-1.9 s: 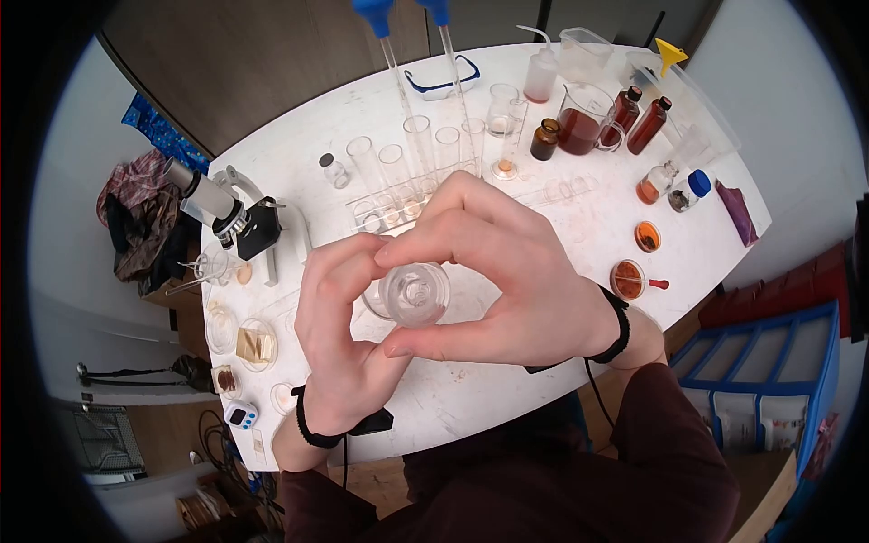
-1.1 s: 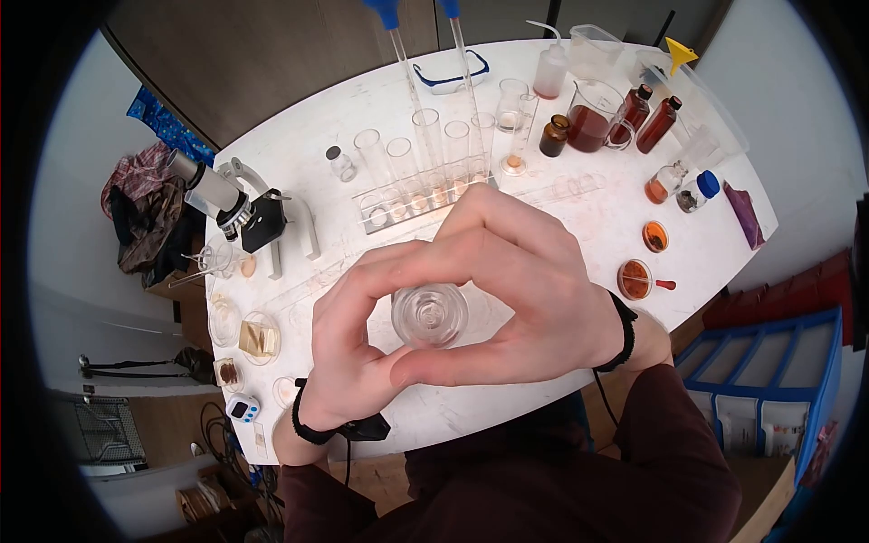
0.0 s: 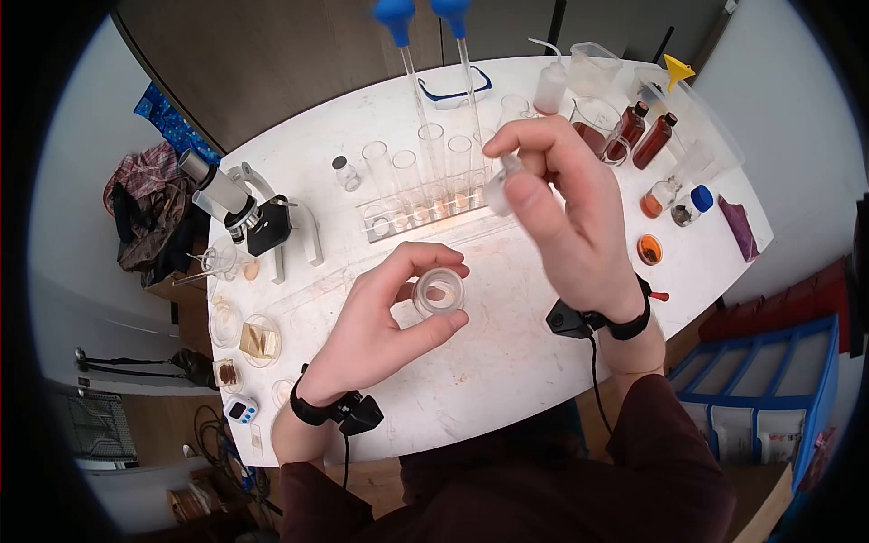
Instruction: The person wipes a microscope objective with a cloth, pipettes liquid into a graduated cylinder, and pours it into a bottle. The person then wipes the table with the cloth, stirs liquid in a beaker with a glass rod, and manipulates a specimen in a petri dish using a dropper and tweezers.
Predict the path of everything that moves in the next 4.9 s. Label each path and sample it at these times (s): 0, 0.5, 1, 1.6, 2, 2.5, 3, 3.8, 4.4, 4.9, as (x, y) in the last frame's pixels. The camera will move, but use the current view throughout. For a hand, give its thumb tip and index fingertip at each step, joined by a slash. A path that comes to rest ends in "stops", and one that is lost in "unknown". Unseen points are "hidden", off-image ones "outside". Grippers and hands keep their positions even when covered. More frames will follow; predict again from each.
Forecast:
small clear glass bottle: (437, 293) (426, 293) (495, 332) (495, 346) (492, 347) (480, 331) (402, 346) (419, 342) stops
frosted glass stopper: (504, 189) (535, 217) (552, 296) (545, 280) stops
glass beaker with handle: (595, 132) (595, 132) (595, 132) (595, 132) (595, 132) (595, 132) (594, 137) (602, 168) (605, 179) (604, 176)
left hand: (461, 313)/(457, 263) (443, 318)/(451, 271) (511, 351)/(515, 317) (508, 364)/(511, 335) (506, 364)/(507, 334) (495, 349)/(502, 315) (417, 353)/(414, 325) (432, 353)/(426, 322) (434, 357)/(430, 327) (436, 358)/(432, 327)
right hand: (498, 183)/(495, 158) (554, 211)/(521, 203) (543, 315)/(562, 291) (540, 297)/(556, 277) (544, 301)/(556, 275) (628, 165)/(636, 149) (622, 143)/(620, 149) (622, 177)/(620, 194) (637, 194)/(643, 192) (651, 178)/(649, 179)

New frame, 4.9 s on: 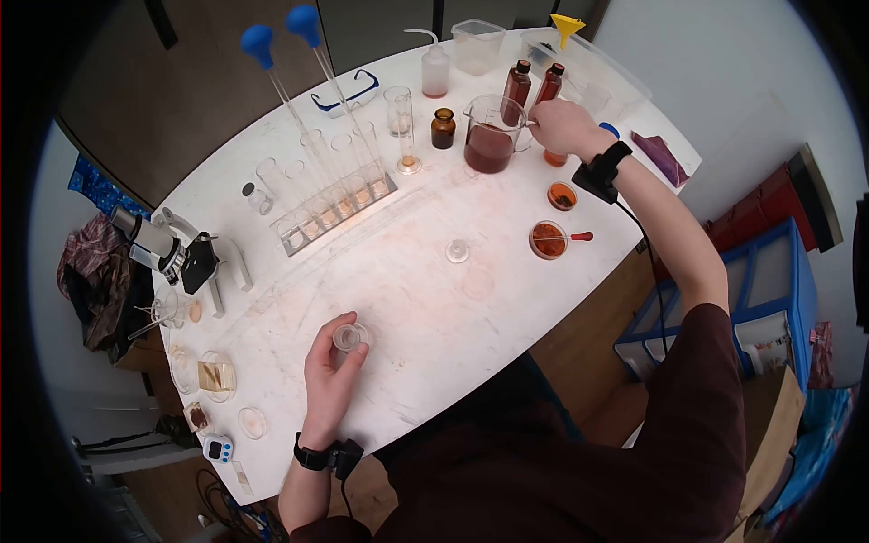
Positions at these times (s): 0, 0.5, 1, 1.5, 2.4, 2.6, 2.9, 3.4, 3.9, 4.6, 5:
glass beaker with handle: (492, 136) (491, 137) (475, 145) (475, 145) (475, 145) (475, 145) (475, 145) (475, 145) (482, 135) stops
right hand: (542, 126)/(542, 128) (536, 123)/(542, 125) (420, 62)/(427, 43) (304, 59)/(316, 44) (302, 53)/(315, 40) (296, 49)/(304, 49) (302, 57)/(309, 64) (448, 15)/(452, 7) (536, 124)/(542, 120) (529, 131)/(540, 127) (529, 63)/(544, 61)

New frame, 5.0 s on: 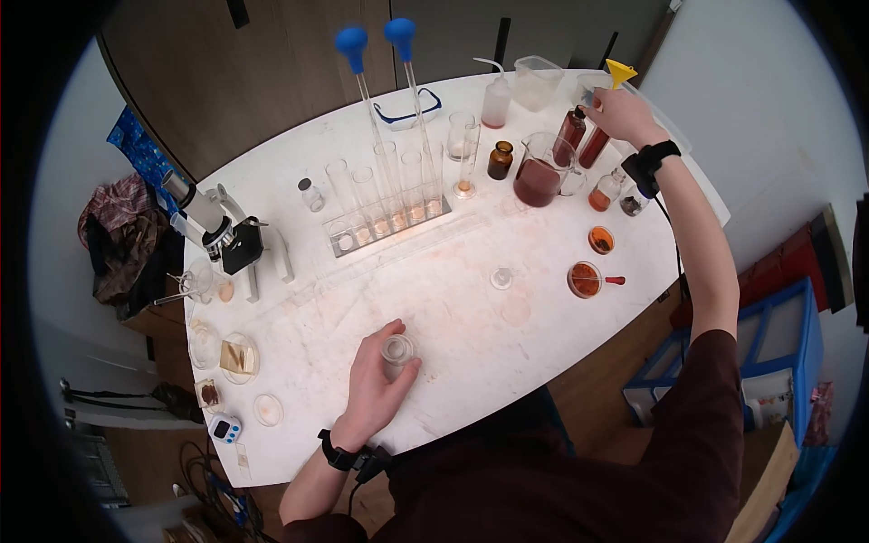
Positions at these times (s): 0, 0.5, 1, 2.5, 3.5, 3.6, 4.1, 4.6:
flat bottle of dark red liquid: (569, 137) (569, 138) (569, 81) (575, 103) (572, 102) (571, 82) (454, 425) (458, 466)
black screw cap: (581, 111) (590, 86) (601, 52) hidden hidden (594, 63) hidden hidden
left hand: (415, 364)/(398, 322) (417, 366)/(393, 320) (421, 369)/(392, 318) (420, 365)/(384, 311) (421, 366)/(379, 307) (424, 368)/(373, 305) (508, 442)/(407, 403) (492, 484)/(452, 404)
right hand: (589, 111)/(602, 110) (573, 114)/(583, 108) (590, 48)/(603, 50) (576, 74)/(591, 72) (579, 83)/(592, 81) (585, 64)/(597, 62) (468, 445)/(494, 416) (468, 505)/(448, 479)

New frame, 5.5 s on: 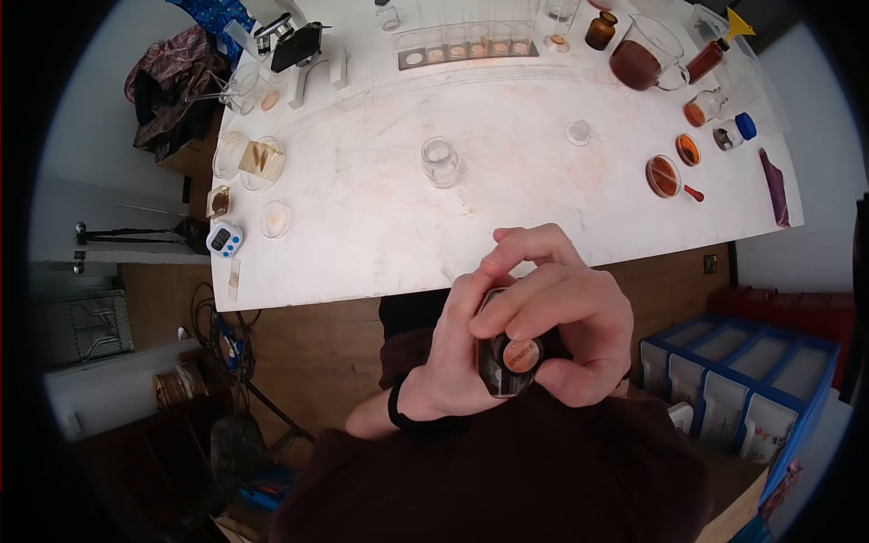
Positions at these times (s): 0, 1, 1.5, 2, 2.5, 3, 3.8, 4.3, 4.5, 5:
flat bottle of dark red liquid: (502, 348) (475, 285) (469, 279) (471, 265) (471, 267) (377, 248) (385, 248) (378, 242) stops
black screw cap: (521, 354) (491, 270) (478, 258) (482, 266) (528, 237) (611, 207) (582, 190) (595, 192) stops
left hand: (540, 343)/(498, 254) (508, 314)/(480, 212) (490, 284)/(450, 216) (505, 284)/(446, 201) (499, 277)/(442, 194) (425, 251)/(343, 197) (422, 251)/(336, 199) (418, 253)/(335, 195) (415, 255)/(344, 194) (417, 249)/(356, 190)
right hand: (525, 383)/(506, 331) (459, 311)/(486, 214) (468, 281)/(499, 204) (462, 289)/(493, 205) (519, 256)/(527, 187) (595, 207)/(607, 196) (576, 194)/(585, 172) (591, 197)/(601, 165) (603, 169)/(611, 115) outside

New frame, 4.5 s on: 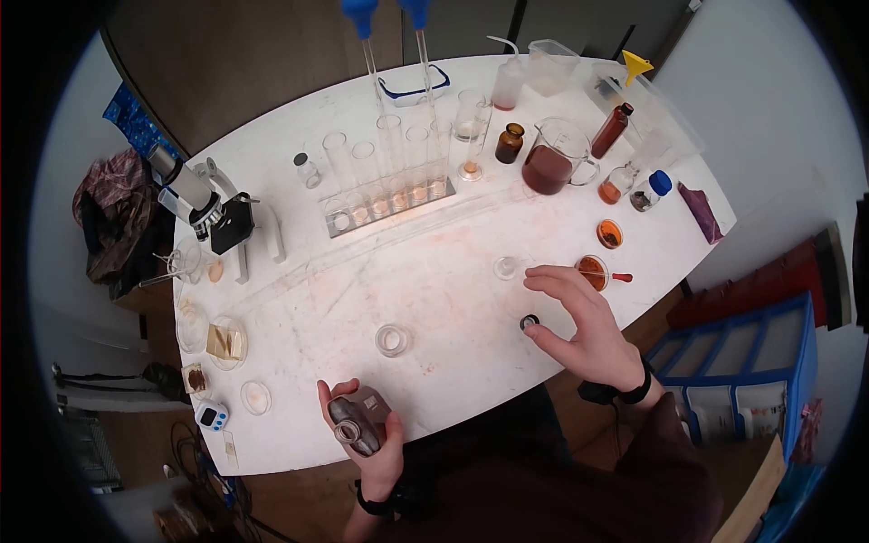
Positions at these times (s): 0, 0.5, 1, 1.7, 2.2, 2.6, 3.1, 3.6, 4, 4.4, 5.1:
glass pipette with blue bulb: (426, 71) (426, 71) (429, 72) (439, 77) stops
right hand: (533, 326)/(532, 279) (437, 35)/(440, 4) (428, 57)/(427, 47) (425, 59)/(433, 52) (420, 60)/(438, 55) (418, 62)/(442, 59) (414, 61)/(440, 58) (417, 60)/(428, 54) (420, 58)/(425, 51) (421, 54)/(424, 49) (430, 43)/(425, 36)

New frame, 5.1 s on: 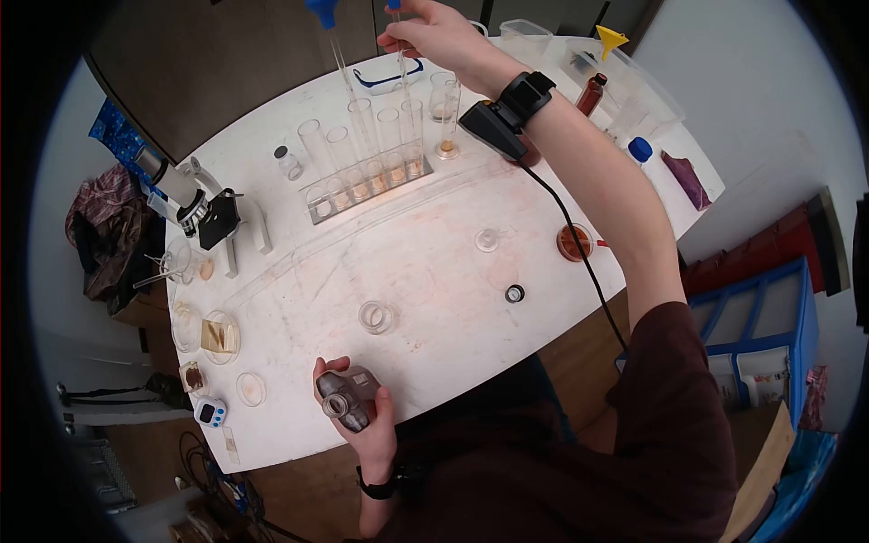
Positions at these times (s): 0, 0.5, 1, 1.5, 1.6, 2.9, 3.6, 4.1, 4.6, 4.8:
glass pipette with blue bulb: (403, 61) (402, 56) (410, 42) (408, 6) (408, 5) outside outside outside stops
right hand: (391, 27)/(388, 21) outside/(380, 3) outside outside outside outside outside outside outside outside

